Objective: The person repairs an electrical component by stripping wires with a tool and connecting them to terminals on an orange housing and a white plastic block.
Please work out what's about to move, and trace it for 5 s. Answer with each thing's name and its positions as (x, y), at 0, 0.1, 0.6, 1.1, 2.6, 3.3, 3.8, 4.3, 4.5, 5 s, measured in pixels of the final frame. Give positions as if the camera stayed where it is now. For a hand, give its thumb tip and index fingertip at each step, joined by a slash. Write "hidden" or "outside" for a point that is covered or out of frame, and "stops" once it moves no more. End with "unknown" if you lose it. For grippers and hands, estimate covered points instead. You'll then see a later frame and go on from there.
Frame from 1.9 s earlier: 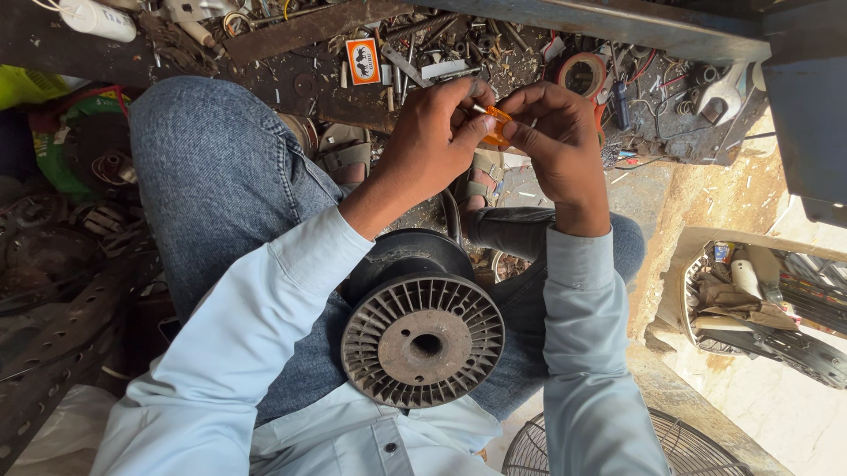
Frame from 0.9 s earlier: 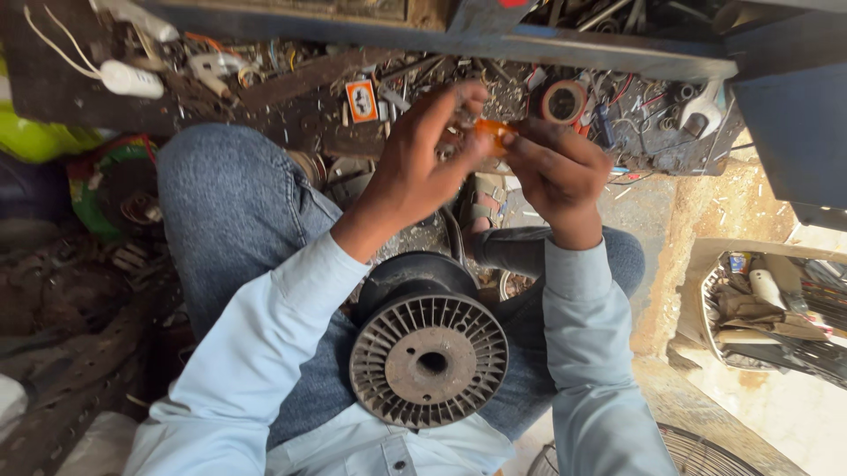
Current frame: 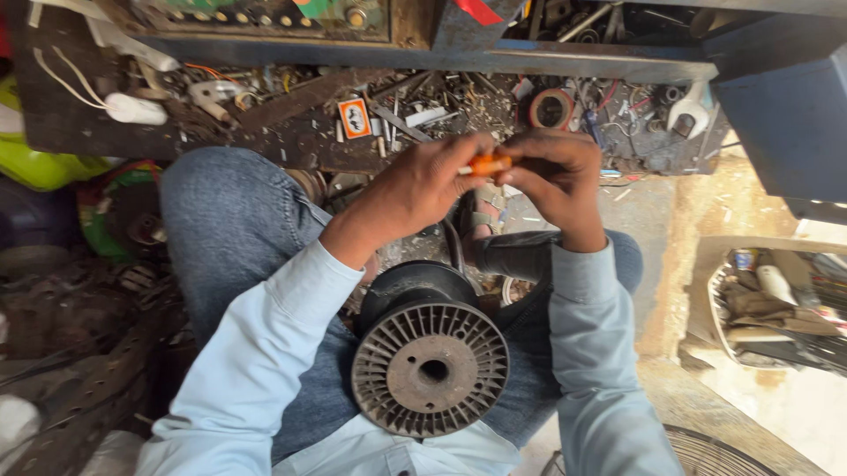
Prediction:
orange plastic plug housing: (490, 164) (486, 155) (457, 125) (456, 124) (462, 129) (470, 132) (481, 137) (479, 141) (470, 135) (474, 135)
left hand: (487, 182)/(494, 145) (483, 170)/(483, 139) (454, 133)/(464, 130) (453, 132)/(463, 128) (460, 138)/(466, 121) (463, 146)/(463, 119) (468, 153)/(469, 116) (470, 151)/(472, 126) (461, 148)/(464, 124) (464, 150)/(461, 117)
right hand: (501, 176)/(504, 154) (502, 169)/(506, 139) (505, 127)/(503, 118) (505, 125)/(505, 117) (468, 149)/(477, 139) (469, 153)/(483, 139) (481, 155)/(500, 135) (477, 152)/(483, 130) (476, 155)/(481, 124) (477, 145)/(483, 119)

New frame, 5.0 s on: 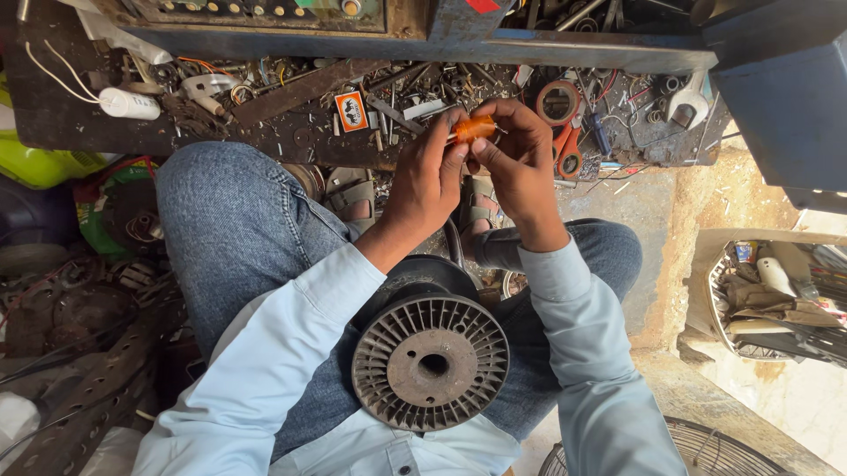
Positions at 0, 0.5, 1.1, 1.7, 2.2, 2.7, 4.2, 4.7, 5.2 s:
orange plastic plug housing: (474, 128) (447, 118) (444, 100) (452, 106) (453, 108) (455, 112) (483, 140) stops
blue-handled screwdriver: (598, 131) (558, 119) (623, 145) (507, 205) (503, 216) (508, 218) (533, 249) (522, 260) (528, 280)
left hand: (464, 144)/(461, 110) (445, 130)/(451, 120) (441, 117)/(440, 89) (443, 124)/(442, 91) (447, 125)/(446, 96) (448, 128)/(449, 102) (475, 155)/(478, 120) (473, 158)/(474, 123) (477, 163)/(479, 126)
right hand: (477, 138)/(482, 112) (530, 105)/(546, 78) (615, 155)/(617, 144) (517, 218)/(529, 209) (514, 225)/(521, 219) (514, 223)/(526, 215) (540, 245)/(544, 248) (531, 241)/(533, 258) (523, 259)/(517, 263)

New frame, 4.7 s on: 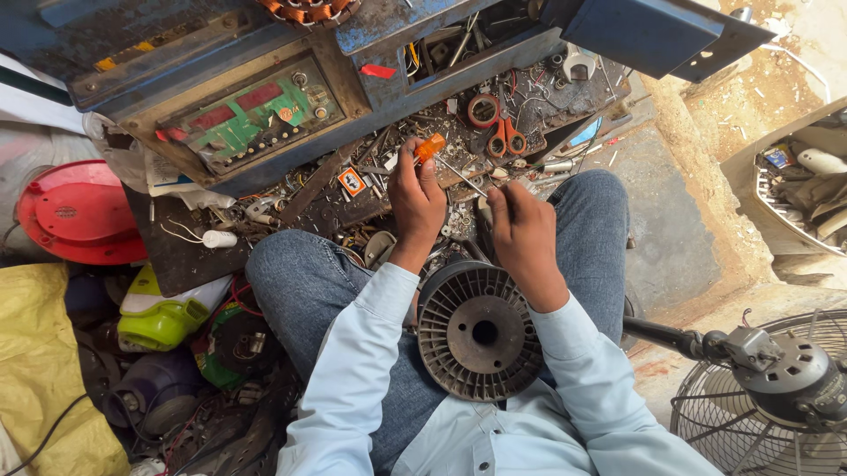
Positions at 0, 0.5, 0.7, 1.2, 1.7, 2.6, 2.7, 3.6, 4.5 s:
orange plastic plug housing: (429, 147) (429, 144) (429, 145) (432, 146) (434, 146) (435, 146) (436, 144) (400, 126) (439, 141)
blue-handled screwdriver: (478, 190) (481, 195) (479, 186) (481, 188) (484, 184) (472, 197) (474, 192) (551, 64) (495, 73)
left hand: (428, 158)/(418, 139) (428, 157)/(419, 136) (429, 157)/(419, 137) (434, 159)/(426, 140) (435, 160)/(425, 140) (433, 159)/(424, 138) (435, 158)/(428, 139) (400, 115)/(413, 123) (414, 131)/(416, 130)
right hand: (490, 186)/(501, 198) (483, 194)/(489, 205) (488, 196)/(500, 204) (496, 190)/(500, 197) (494, 192)/(502, 193) (492, 200)/(478, 208) (495, 199)/(481, 207) (528, 62)/(531, 51) (449, 155)/(453, 140)

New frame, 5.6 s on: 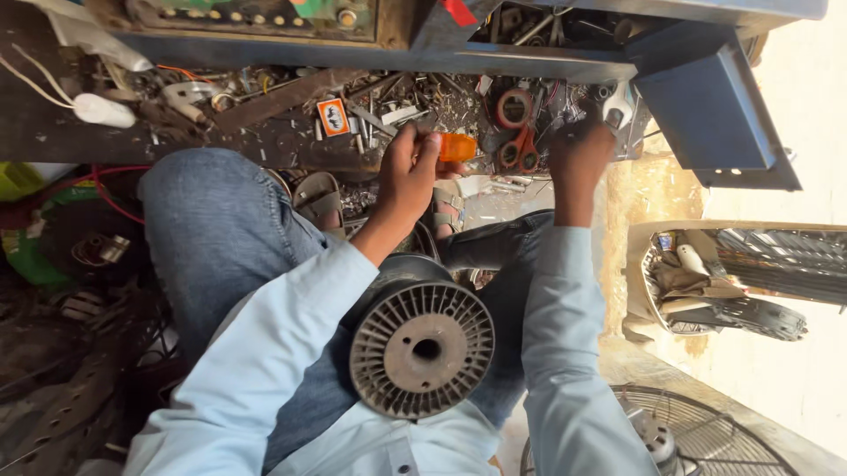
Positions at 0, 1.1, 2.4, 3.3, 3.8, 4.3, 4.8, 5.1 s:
orange plastic plug housing: (457, 147) (453, 152) (460, 144) (459, 118) (465, 94) (458, 103) stops
blue-handled screwdriver: (572, 128) (480, 208) (477, 202) (560, 115) (574, 104) stops
short red wire: hidden hidden hidden hidden hidden (507, 158) (479, 147) (476, 151)
left hand: (435, 135)/(442, 140) (437, 146)/(443, 145) (439, 155)/(442, 159) (440, 121)/(444, 128) (462, 120)/(452, 89) (496, 156)/(494, 155) (463, 141)/(469, 147) (461, 142)/(463, 155)
right hand: (563, 127)/(577, 106) (487, 254)/(487, 221) (491, 241)/(490, 212) (535, 112)/(551, 96) (533, 111)/(539, 107) (527, 146)/(516, 153) (489, 154)/(495, 137) (477, 151)/(488, 145)

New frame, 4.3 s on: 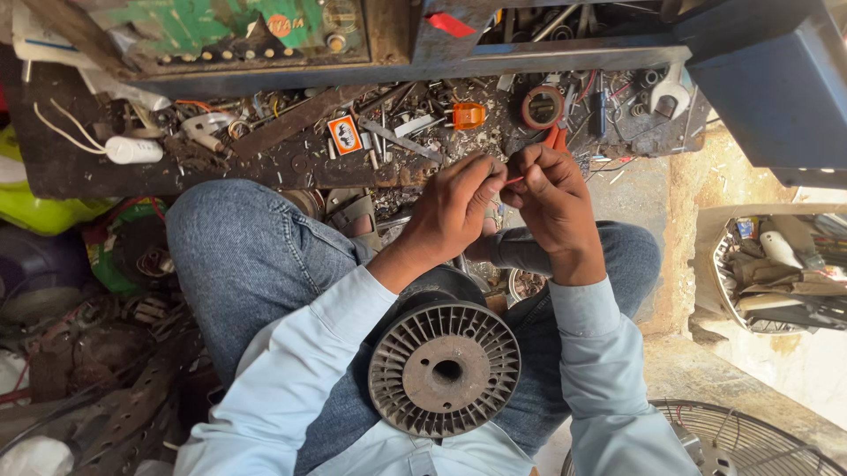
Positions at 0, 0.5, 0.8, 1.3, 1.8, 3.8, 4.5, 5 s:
short red wire: (513, 180) (485, 165) (481, 170) (484, 184) (496, 184) (459, 136) (489, 156) (492, 164)
short green wire: hidden hidden hidden hidden hidden hidden (538, 157) (480, 200)
left hand: (501, 178)/(500, 176) (469, 158)/(476, 163) (466, 159)/(470, 171) (477, 179)/(468, 183) (482, 174)/(478, 177) (478, 147)/(472, 117) (491, 165)/(492, 146) (471, 158)/(471, 151)
right hand: (535, 168)/(524, 173) (494, 175)/(501, 155) (481, 172)/(491, 168) (478, 199)/(491, 183) (503, 185)/(517, 177) outside (594, 178)/(597, 174) (520, 214)/(520, 206)

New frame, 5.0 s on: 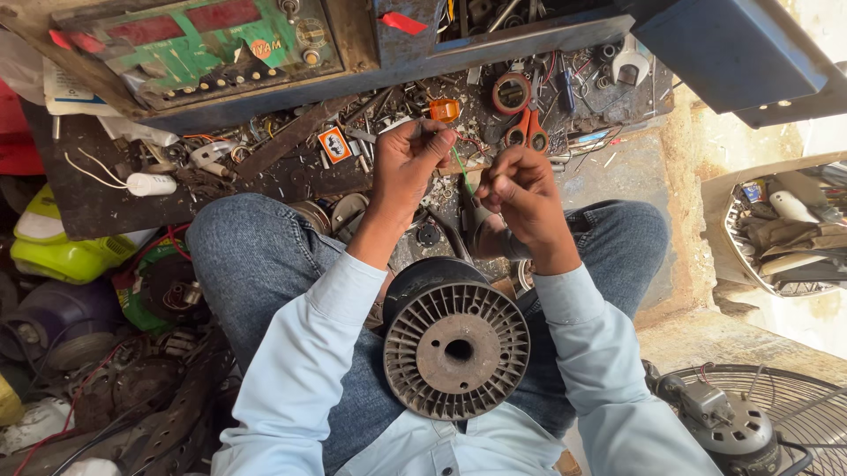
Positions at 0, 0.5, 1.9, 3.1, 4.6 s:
short red wire: (468, 140) (474, 135) (462, 126) (497, 146) (485, 149)
short green wire: (463, 173) (475, 177) (441, 171) (492, 198) (431, 156)
left hand: (448, 137)/(448, 133) (454, 136)/(455, 154) (434, 126)/(434, 146) (481, 136)/(506, 154) (403, 114)/(419, 130)
right hand: (500, 178)/(500, 172) (497, 159)/(492, 148) (593, 77)/(595, 73) (567, 165)/(564, 155) (562, 158)/(555, 151)

